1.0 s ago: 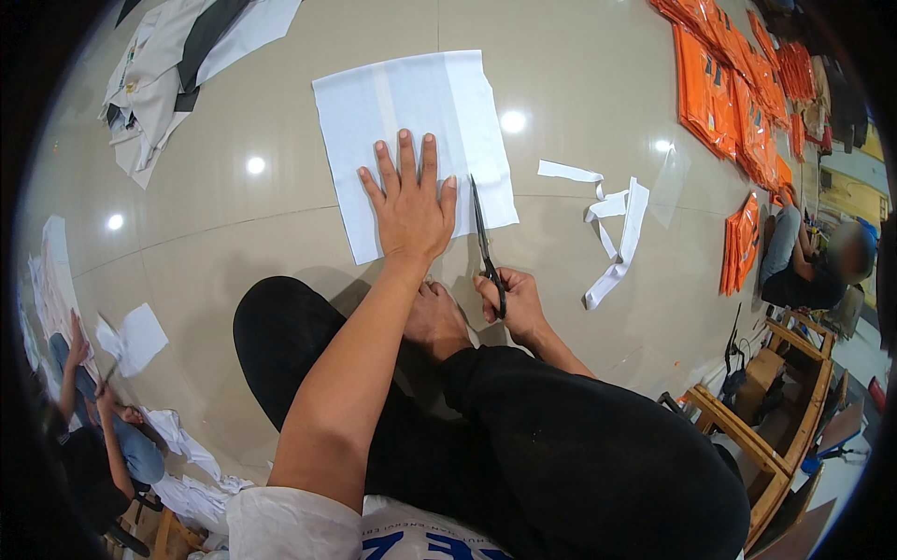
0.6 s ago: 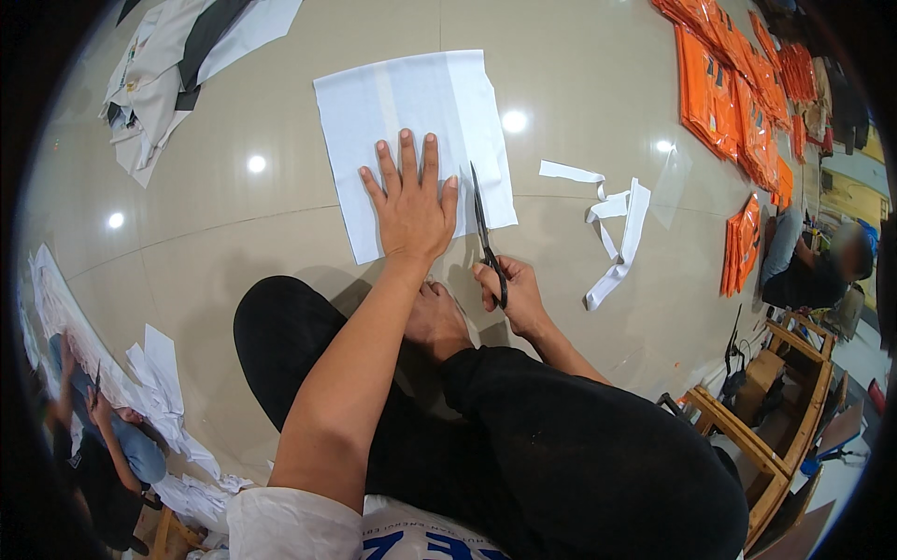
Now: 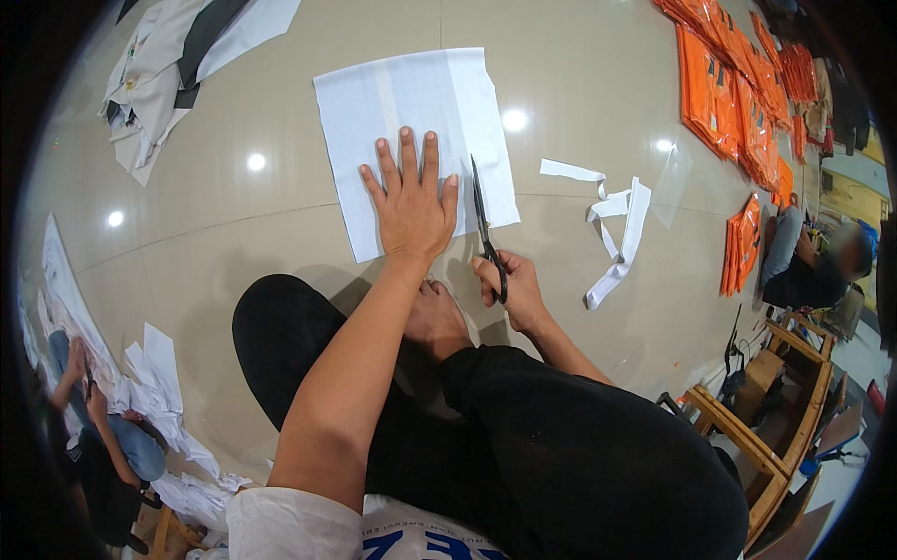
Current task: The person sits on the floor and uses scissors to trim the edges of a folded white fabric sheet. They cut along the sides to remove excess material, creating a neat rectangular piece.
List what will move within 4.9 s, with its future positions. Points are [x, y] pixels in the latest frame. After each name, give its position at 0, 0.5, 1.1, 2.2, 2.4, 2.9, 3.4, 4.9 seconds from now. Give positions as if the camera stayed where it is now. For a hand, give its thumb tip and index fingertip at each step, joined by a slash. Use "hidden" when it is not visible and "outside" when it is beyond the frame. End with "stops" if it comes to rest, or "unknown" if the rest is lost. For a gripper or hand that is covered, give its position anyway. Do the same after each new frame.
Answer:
black scissors: [485, 231] [482, 226] [482, 213] [479, 209] [479, 202] [478, 198] [476, 185] [473, 167]
right hand: [475, 261]/[482, 275] [473, 255]/[480, 270] [472, 242]/[481, 257] [470, 237]/[478, 252] [469, 232]/[479, 247] [468, 227]/[478, 243] [466, 214]/[478, 231] [462, 193]/[478, 211]

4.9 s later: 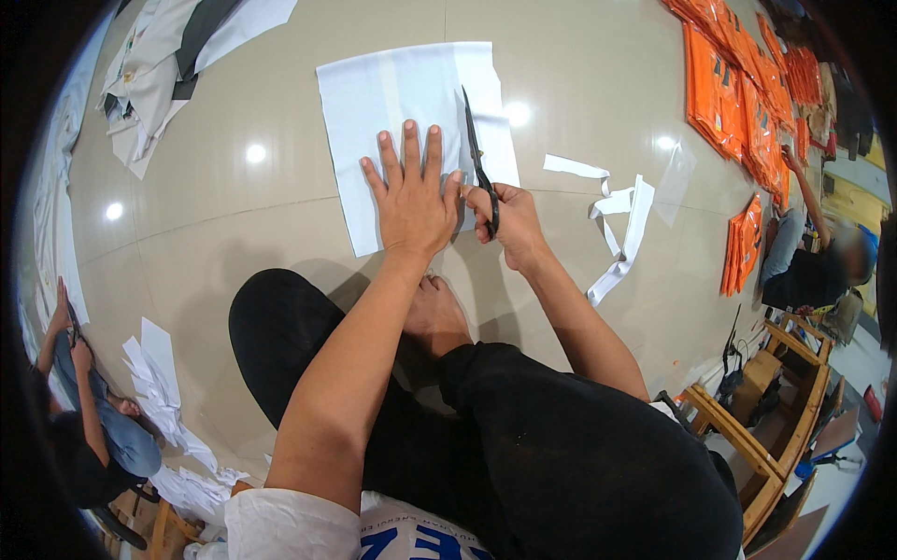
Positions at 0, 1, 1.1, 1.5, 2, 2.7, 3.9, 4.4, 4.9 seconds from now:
black scissors: [476, 161] [476, 154] [477, 149] [476, 145] [474, 130] [471, 118] [472, 109] [472, 104] [470, 96]
right hand: [464, 187]/[480, 206] [465, 177]/[477, 196] [464, 175]/[476, 194] [461, 174]/[476, 190] [463, 154]/[477, 175] [461, 143]/[472, 163] [462, 135]/[472, 152] [462, 129]/[470, 146] [461, 121]/[471, 138]

